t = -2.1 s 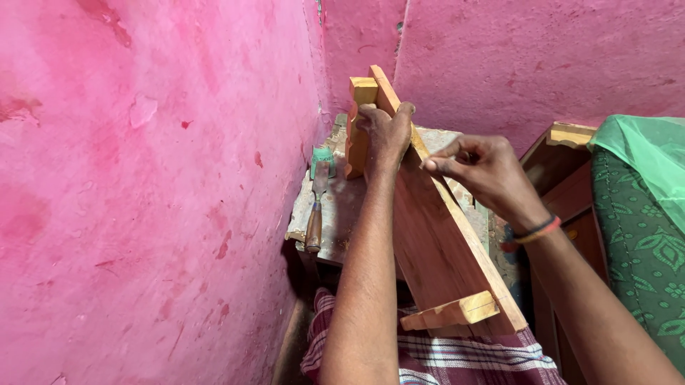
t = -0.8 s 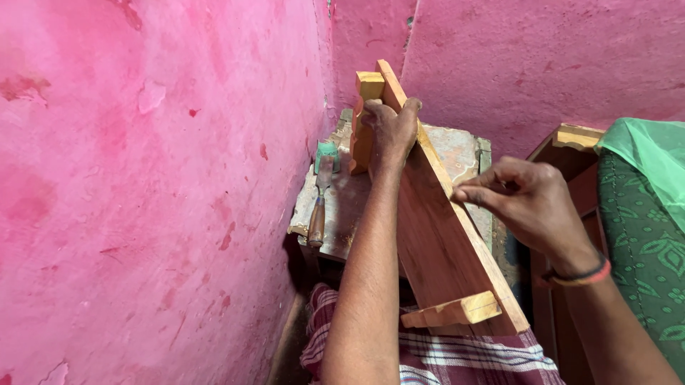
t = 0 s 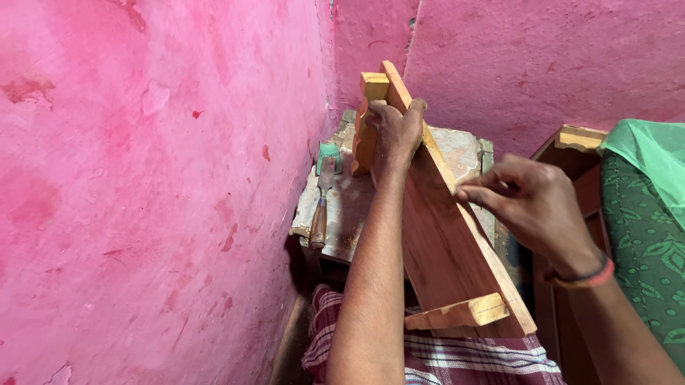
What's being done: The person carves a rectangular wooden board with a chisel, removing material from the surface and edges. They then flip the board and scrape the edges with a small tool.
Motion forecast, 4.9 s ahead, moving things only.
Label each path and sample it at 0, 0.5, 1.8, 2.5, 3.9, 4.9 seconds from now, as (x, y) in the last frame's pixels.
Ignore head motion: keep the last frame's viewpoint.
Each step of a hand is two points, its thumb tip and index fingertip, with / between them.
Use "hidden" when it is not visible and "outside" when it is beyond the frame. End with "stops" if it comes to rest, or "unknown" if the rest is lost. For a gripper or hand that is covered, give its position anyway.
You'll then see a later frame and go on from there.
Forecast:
small scraper blade: (456, 192) (457, 196) (445, 176) (457, 194) (455, 198) (450, 191)
right hand: (462, 194)/(473, 189) (464, 200)/(473, 190) (452, 179)/(459, 175) (465, 197)/(473, 188) (463, 203)/(470, 194) (455, 196)/(466, 187)

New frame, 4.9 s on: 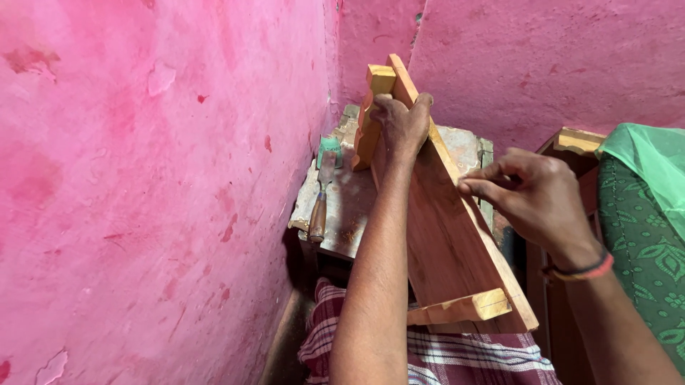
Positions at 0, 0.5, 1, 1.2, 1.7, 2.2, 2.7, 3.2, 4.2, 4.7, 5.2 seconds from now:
small scraper blade: (459, 184) (456, 182) (456, 180) (460, 186) (464, 191) stops
right hand: (464, 189)/(476, 181) (461, 187)/(470, 181) (463, 182)/(470, 176) (469, 189)/(473, 183) (472, 194)/(477, 189) (477, 195)/(484, 188) (477, 196)/(484, 188) (478, 195)/(484, 187) (476, 199)/(482, 191) (476, 197)/(483, 189) (479, 194)/(484, 188)

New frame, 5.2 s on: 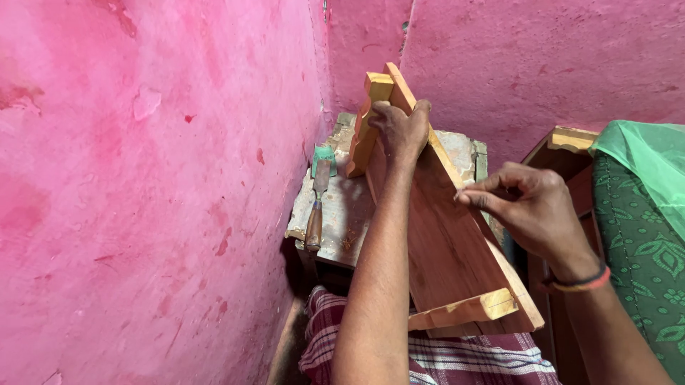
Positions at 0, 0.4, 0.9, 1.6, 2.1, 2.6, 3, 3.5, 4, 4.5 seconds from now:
small scraper blade: (457, 196) (460, 196) (455, 176) (452, 178) (445, 181) (443, 179) (443, 178) (443, 178) (441, 176) (455, 172)
right hand: (467, 198)/(472, 191) (471, 201)/(473, 194) (464, 180)/(465, 174) (451, 188)/(462, 179) (448, 190)/(456, 180) (441, 186)/(454, 178) (442, 186)/(455, 178) (441, 185)/(454, 178) (444, 180)/(453, 178) (465, 174)/(464, 164)

